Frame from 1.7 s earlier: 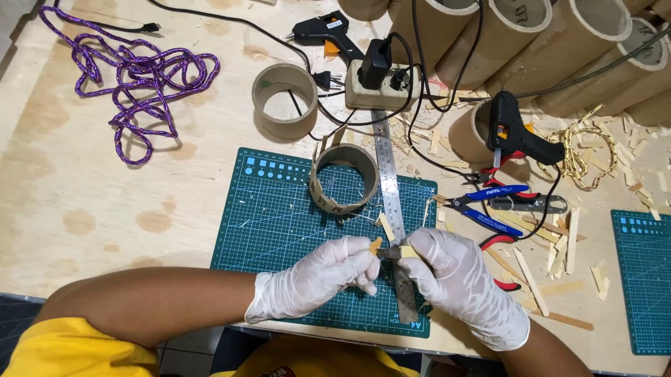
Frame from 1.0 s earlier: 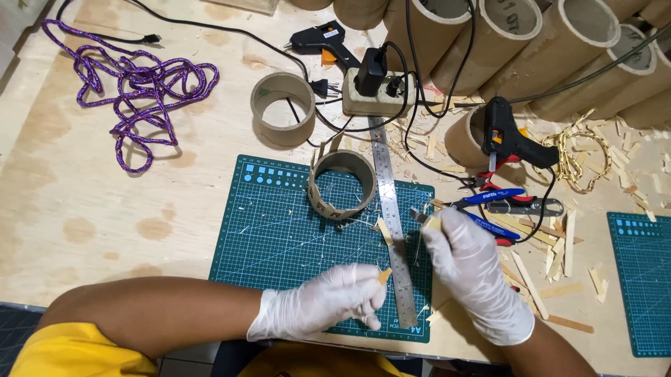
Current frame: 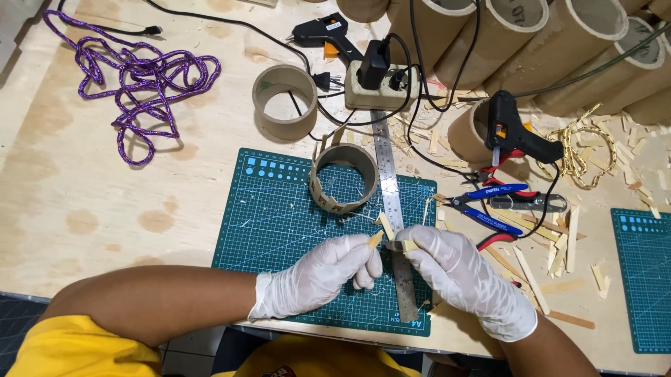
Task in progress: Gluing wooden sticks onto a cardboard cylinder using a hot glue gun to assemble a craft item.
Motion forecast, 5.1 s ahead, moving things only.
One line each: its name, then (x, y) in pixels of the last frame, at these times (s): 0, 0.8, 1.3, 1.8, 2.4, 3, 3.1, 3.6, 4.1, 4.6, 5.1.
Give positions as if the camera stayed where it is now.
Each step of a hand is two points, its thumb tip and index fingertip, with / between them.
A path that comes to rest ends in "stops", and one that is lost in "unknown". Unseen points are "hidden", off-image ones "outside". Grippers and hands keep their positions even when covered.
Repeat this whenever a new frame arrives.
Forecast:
small pointed wooden stick: (375, 240) (375, 244) (387, 271) (374, 240) (377, 244) (386, 286) (380, 257) (376, 242) (378, 253) (388, 284) (387, 250)
pale yellow utility knife: (407, 246) (402, 247) (432, 205) (404, 248) (404, 250) (443, 202) (440, 207) (405, 250) (406, 254) (430, 214) (426, 247)
left hand: (370, 249)/(376, 275) (374, 258)/(368, 283) (383, 289)/(372, 319) (371, 252)/(368, 277) (375, 257)/(360, 288) (382, 297)/(366, 326) (373, 273)/(363, 300) (374, 252)/(371, 280) (377, 268)/(362, 295) (385, 294)/(375, 333) (380, 257)/(399, 268)
right hand: (411, 253)/(396, 243) (404, 249)/(399, 246) (426, 201)/(427, 227) (404, 255)/(399, 252) (404, 256)/(397, 243) (440, 202)/(438, 224) (441, 218)/(438, 238) (404, 256)/(398, 253) (401, 257)/(398, 254) (420, 216)/(423, 235) (400, 251)/(396, 247)

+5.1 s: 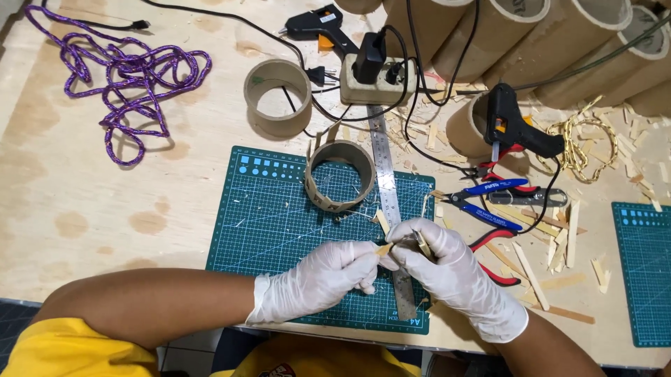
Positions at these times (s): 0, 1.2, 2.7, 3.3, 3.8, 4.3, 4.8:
small pointed wooden stick: (384, 249) (374, 237) (374, 240) (373, 240) (373, 239) (379, 256) (383, 260)
pale yellow utility knife: (424, 246) (399, 245) (407, 242) (397, 248) (403, 237) (432, 214) (417, 249)
left hand: (376, 257)/(396, 267) (365, 247)/(375, 252) (367, 250)/(371, 267) (365, 252)/(375, 259) (370, 246)/(363, 272) (375, 270)/(359, 287) (379, 267)/(391, 294)
right hand: (397, 251)/(393, 247) (398, 249)/(393, 239) (402, 245)/(404, 263) (393, 251)/(397, 252) (399, 239)/(401, 239) (426, 225)/(411, 222) (395, 257)/(391, 254)

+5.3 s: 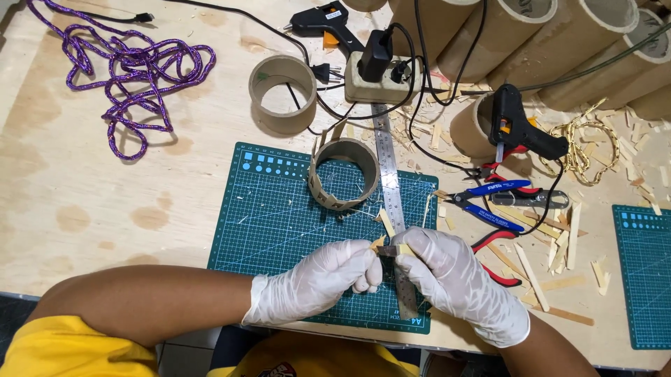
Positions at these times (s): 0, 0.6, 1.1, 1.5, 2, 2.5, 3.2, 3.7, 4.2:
small pointed wooden stick: (377, 243) (378, 244) (377, 245) (376, 248) (378, 251) (379, 254) (380, 244) (389, 258) (378, 235)
pale yellow utility knife: (404, 250) (404, 252) (407, 241) (406, 254) (405, 259) (405, 259) (432, 239) (427, 246) (423, 235)
left hand: (372, 255)/(378, 284) (372, 255)/(373, 285) (374, 259)/(367, 282) (369, 256)/(367, 287) (371, 262)/(364, 291) (374, 265)/(361, 296) (376, 253)/(388, 279) (387, 265)/(373, 300) (376, 248)/(379, 269)
right hand: (401, 255)/(394, 250) (401, 257)/(392, 251) (403, 247)/(401, 238) (404, 259)/(400, 255) (402, 262)/(395, 257) (400, 265)/(393, 259) (415, 244)/(403, 233) (400, 252)/(400, 249) (417, 246)/(399, 216)

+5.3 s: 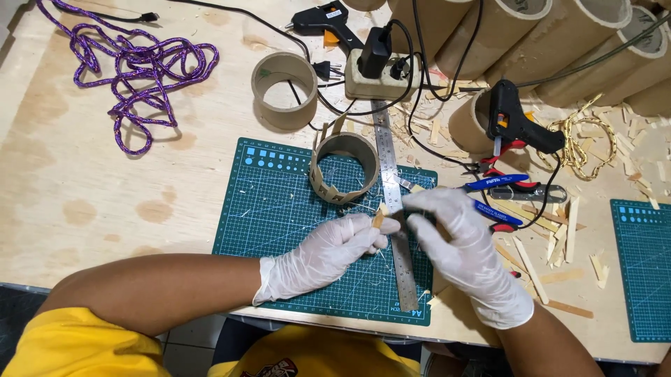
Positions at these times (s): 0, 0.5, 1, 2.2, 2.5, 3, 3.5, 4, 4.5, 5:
small pointed wooden stick: (379, 219) (401, 228) (383, 228) (379, 241) (384, 247) (386, 249) (383, 248) (387, 255) (376, 236) (373, 237)
pale yellow utility knife: (415, 188) (415, 188) hidden (423, 199) (430, 231) (423, 240) (420, 242) (414, 248) (402, 244) (399, 242)
left hand: (379, 233)/(391, 243) (333, 269)/(337, 232) (309, 229)/(295, 199) (379, 253)/(374, 265) (379, 256)/(367, 270) (377, 256)/(376, 277) (373, 252)/(370, 273) (379, 264)/(376, 283) (372, 245)/(375, 262) (373, 248)/(377, 267)
right hand: (415, 219)/(403, 202) (407, 221)/(405, 197) (384, 232)/(379, 203) (434, 210)/(423, 188) (406, 239)/(390, 229) (402, 249)/(393, 241) (399, 248)/(387, 236) (393, 253)/(384, 242) (396, 251)/(390, 228) (393, 249)/(390, 234)

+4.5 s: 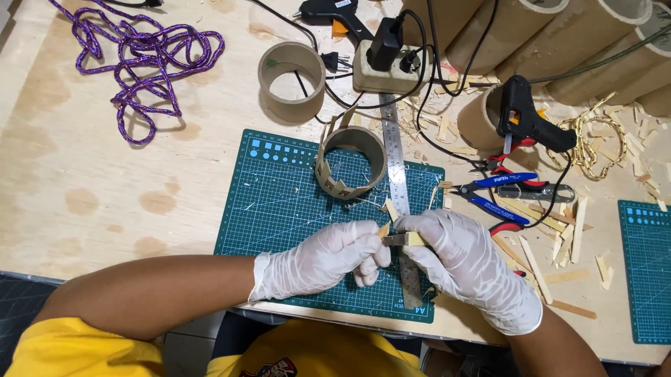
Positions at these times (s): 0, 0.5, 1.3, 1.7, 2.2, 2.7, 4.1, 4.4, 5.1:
small pointed wooden stick: (384, 230) (381, 231) (401, 206) (447, 78) (442, 91) (442, 103) (471, 147) (474, 124) (457, 105)
pale yellow utility knife: (411, 239) (408, 237) (432, 210) (480, 101) (462, 115) (486, 127) (552, 116) (535, 117) (501, 117)
left hand: (380, 240)/(383, 257) (380, 242)/(384, 261) (401, 218)/(402, 245) (435, 82)/(444, 137) (449, 101)/(422, 145) (442, 116)/(426, 151) (473, 125)/(477, 178) (469, 133)/(471, 165) (453, 105)/(469, 129)
right hand: (405, 246)/(399, 222) (401, 244)/(398, 229) (424, 216)/(429, 200) (473, 106)/(466, 111) (447, 123)/(458, 123) (481, 134)/(475, 140) (492, 126)/(498, 124) (508, 131)/(498, 114) (499, 126)/(484, 126)

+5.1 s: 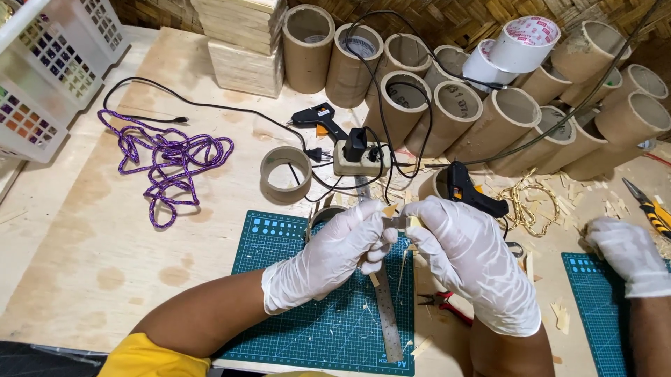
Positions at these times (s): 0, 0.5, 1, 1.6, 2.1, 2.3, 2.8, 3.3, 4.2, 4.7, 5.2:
small pointed wooden stick: (389, 212) (389, 212) (393, 216) (377, 205) (378, 209) (383, 210) (386, 214) (390, 221) (393, 231) (390, 223) (382, 210)
pale yellow utility knife: (412, 222) (419, 222) (420, 225) (408, 216) (419, 215) (412, 220) (412, 223) (434, 215) (421, 233) (418, 220) (430, 207)
left hand: (386, 212)/(398, 226) (381, 217)/(397, 233) (388, 225)/(399, 247) (379, 218)/(367, 244) (379, 232)/(368, 247) (383, 231)/(373, 246) (386, 229)/(366, 250) (384, 228)/(377, 259) (385, 234)/(385, 261) (385, 230)/(382, 257) (375, 217)/(377, 247)
right hand: (410, 228)/(404, 227) (418, 223)/(413, 227) (428, 227)/(417, 219) (409, 218)/(414, 217) (428, 225)/(411, 223) (416, 224)/(409, 225) (415, 226)/(417, 226) (450, 214)/(429, 204) (439, 252)/(425, 217) (437, 243)/(427, 208) (430, 217)/(410, 219)

